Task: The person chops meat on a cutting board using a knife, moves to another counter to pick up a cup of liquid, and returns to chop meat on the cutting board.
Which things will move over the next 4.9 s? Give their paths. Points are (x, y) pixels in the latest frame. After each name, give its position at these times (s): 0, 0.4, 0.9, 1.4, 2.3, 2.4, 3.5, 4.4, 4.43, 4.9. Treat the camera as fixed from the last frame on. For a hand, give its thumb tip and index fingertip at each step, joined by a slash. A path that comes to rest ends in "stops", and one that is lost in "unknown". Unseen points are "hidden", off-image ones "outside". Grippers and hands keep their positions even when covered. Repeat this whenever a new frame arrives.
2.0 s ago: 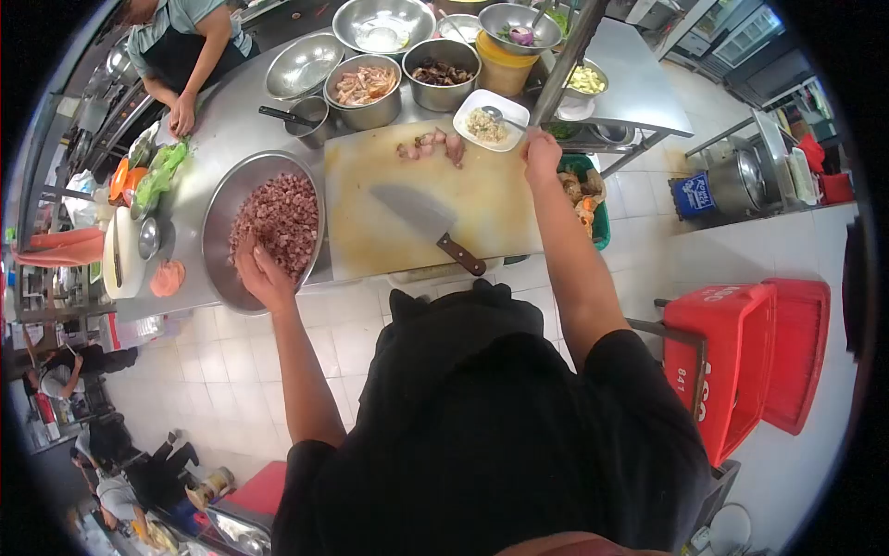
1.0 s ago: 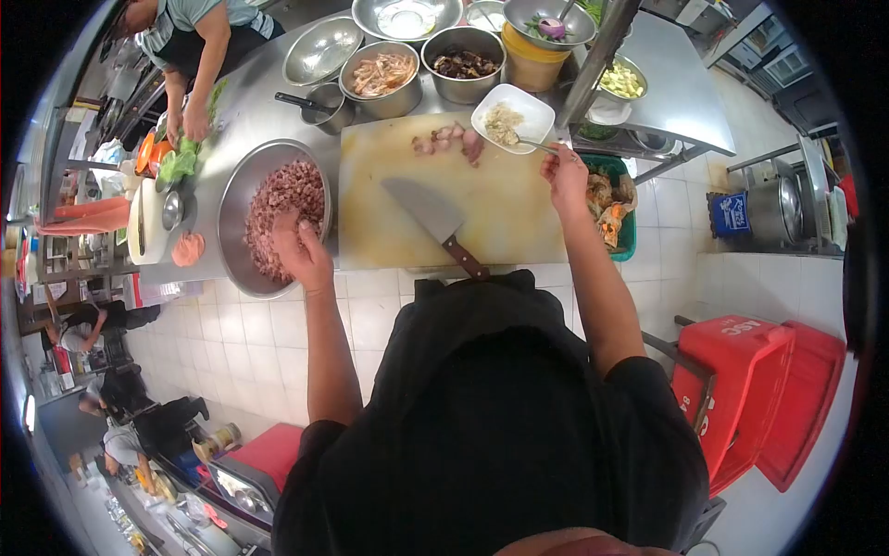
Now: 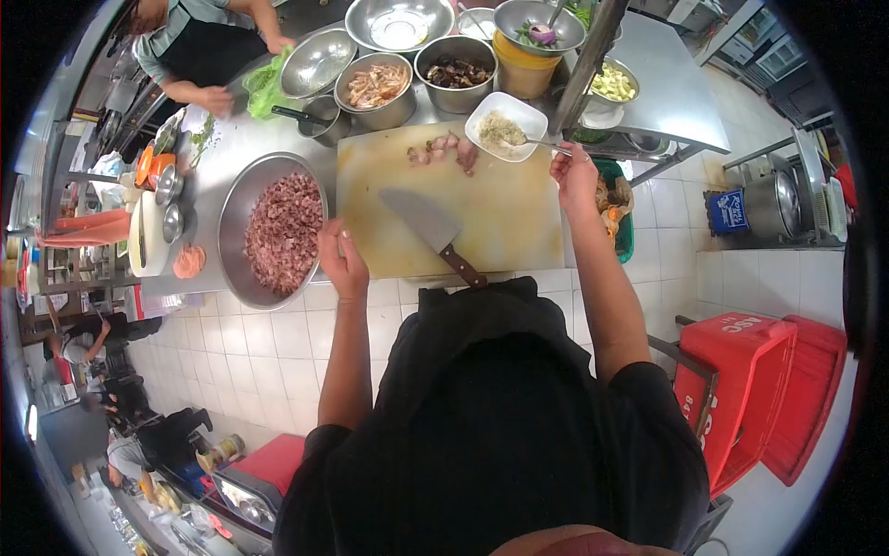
metal spoon: (539, 143) (562, 134) (718, 276) (752, 213) (527, 107) (518, 109) (527, 148) (572, 129) (578, 130) (758, 254)
left hand: (346, 233)/(344, 219) (389, 208)/(402, 199) (523, 172)/(580, 181) (542, 188)/(600, 190) (380, 248)/(404, 235) (375, 255)/(398, 243) (366, 286)/(384, 272) (369, 278)/(387, 266) (369, 278)/(388, 265) (374, 268)/(391, 258)
right hand: (575, 144)/(561, 145) (628, 131)/(603, 132) (794, 191)/(769, 213) (771, 135)/(753, 156) (545, 113)/(540, 111) (529, 113)/(526, 111) (554, 142)/(546, 147) (624, 119)/(607, 124) (633, 118)/(615, 123) (799, 159)/(784, 182)

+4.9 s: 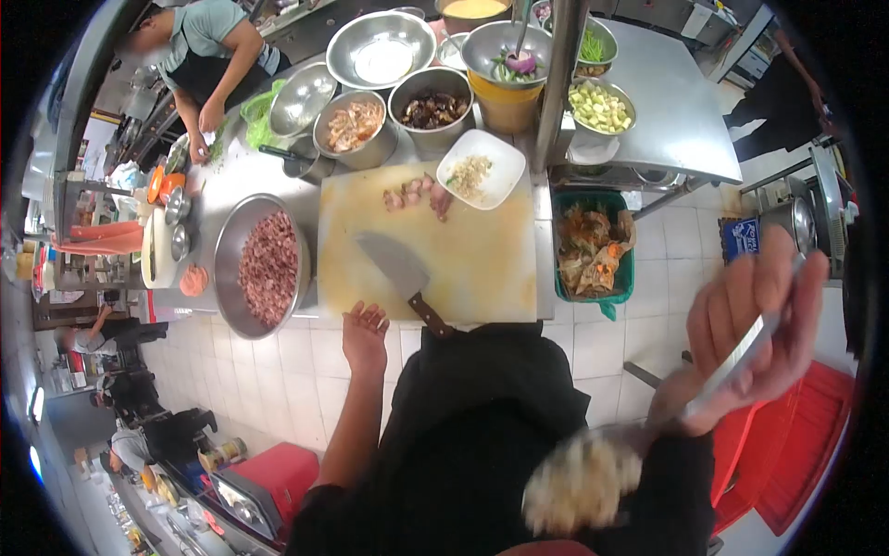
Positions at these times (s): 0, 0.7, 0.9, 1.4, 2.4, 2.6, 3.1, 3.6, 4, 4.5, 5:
metal spoon: (688, 410) (554, 172) (511, 173) (495, 183) stops
left hand: (344, 313)/(362, 302) (339, 331)/(357, 320) (336, 331)/(353, 320) (336, 310)/(344, 297) (335, 266)/(346, 253) (334, 274)/(344, 262) (317, 288)/(329, 278) (319, 295)/(332, 288) (306, 317)/(317, 307) (301, 395)/(305, 383) (388, 485)/(391, 476)
right hand: (810, 249)/(771, 299) (616, 155)/(599, 161) (543, 181)/(536, 182) (531, 208)/(541, 190) (188, 520)/(172, 503) (157, 512)/(144, 513) (326, 402)/(317, 389) (200, 495)/(193, 480) (209, 488)/(204, 475) (282, 516)/(270, 505) (376, 506)/(354, 508)

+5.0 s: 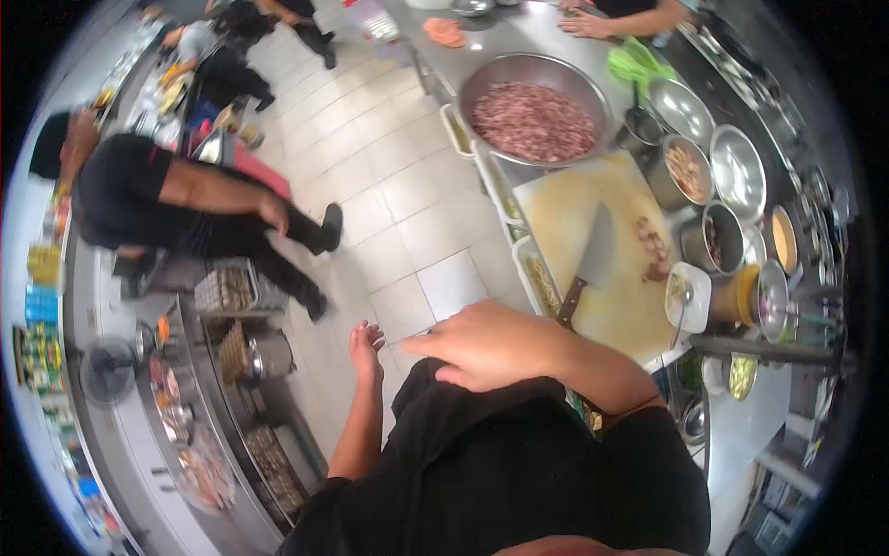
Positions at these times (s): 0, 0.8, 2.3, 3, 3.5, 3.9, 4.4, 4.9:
blue plastic cup: (89, 488) (89, 488) (89, 488) hidden hidden (118, 478) (143, 476) (149, 470)
left hand: (360, 326)/(366, 322) (336, 474)/(342, 472) (315, 512)/(315, 510) unknown
right hand: (445, 374)/(414, 347) (302, 455)/(295, 446) (95, 482)/(83, 470) unknown

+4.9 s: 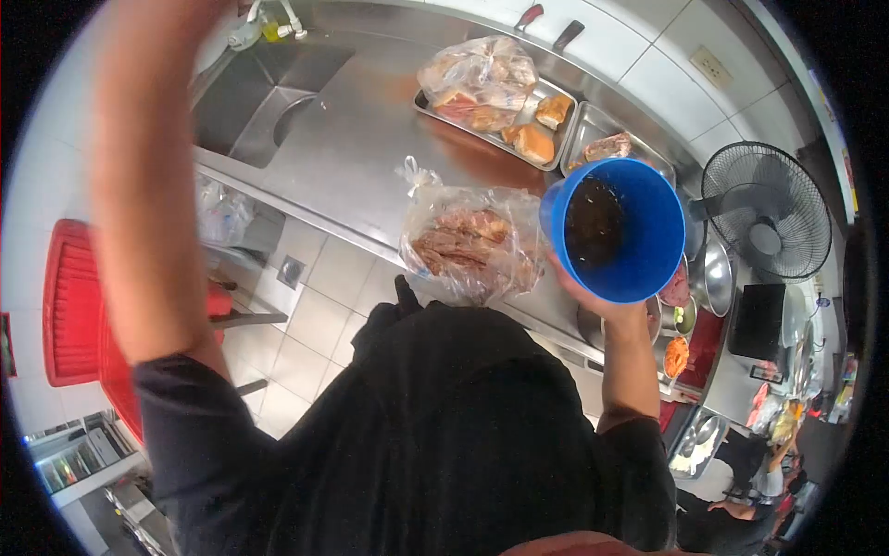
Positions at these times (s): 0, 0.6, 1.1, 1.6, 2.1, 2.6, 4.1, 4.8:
blue plastic cup: (613, 231) (611, 283) (630, 326) (661, 338) (676, 332) (676, 361) (676, 313) (731, 138)
right hand: (565, 264)/(568, 210) (606, 246)/(603, 221) (647, 241)/(631, 195) (685, 261)/(675, 180) (687, 293)/(694, 197) (681, 335)/(706, 227) (646, 339)/(702, 199) (683, 221)/(731, 71)

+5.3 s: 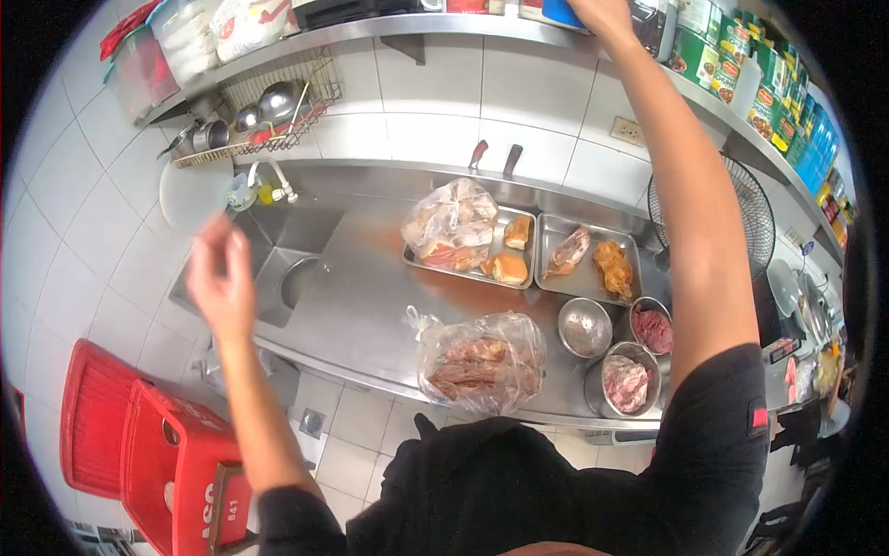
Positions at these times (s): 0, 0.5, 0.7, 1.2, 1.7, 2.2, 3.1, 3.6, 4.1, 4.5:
left hand: (233, 236)/(223, 222) (357, 429)/(354, 425) (365, 428)/(363, 421) (420, 413)/(421, 406) (453, 471)/(455, 465) (496, 525)/(500, 515) outside unknown
right hand: outside outside (561, 103)/(593, 77) outside/(608, 545) unknown

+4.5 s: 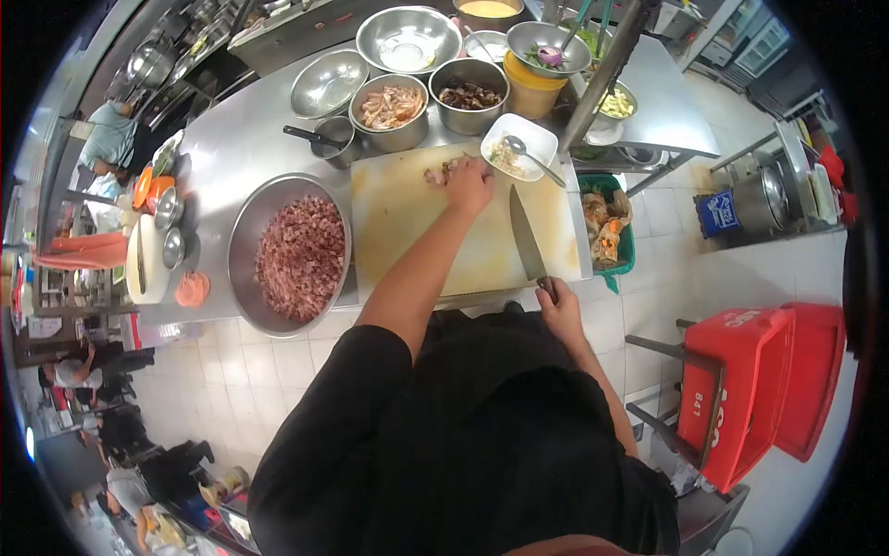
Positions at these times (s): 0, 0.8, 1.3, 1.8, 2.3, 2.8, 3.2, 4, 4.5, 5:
wooden-handled chef's knife: (529, 247) (536, 244) (546, 242) (530, 263) (513, 243) (482, 236) (474, 232) (469, 233) (472, 244) (464, 250)
pink chunk of cooked meat: hidden hidden (490, 225) (482, 229) (475, 240) (476, 241) (472, 242) (476, 234) stops
dark-edged strip of cooked meat: hidden hidden hidden (425, 246) (416, 251) (416, 251) (416, 251) (416, 251) (434, 249) (443, 250)
left hand: (488, 178)/(483, 168) (489, 176)/(480, 168) (483, 224)/(488, 220) (421, 253)/(427, 243) (467, 249)/(473, 241) (467, 242)/(468, 236) (466, 242)/(467, 239) (464, 240)/(462, 238) (442, 245)/(439, 233) (439, 253)/(444, 245)
right hand: (539, 291)/(543, 280) (549, 289)/(550, 277) (558, 291)/(560, 278) (541, 282)/(541, 259) (533, 275)/(532, 246) (519, 277)/(502, 247) (511, 275)/(497, 244) (503, 272)/(491, 242) (500, 280)/(493, 248) (502, 283)/(486, 256)

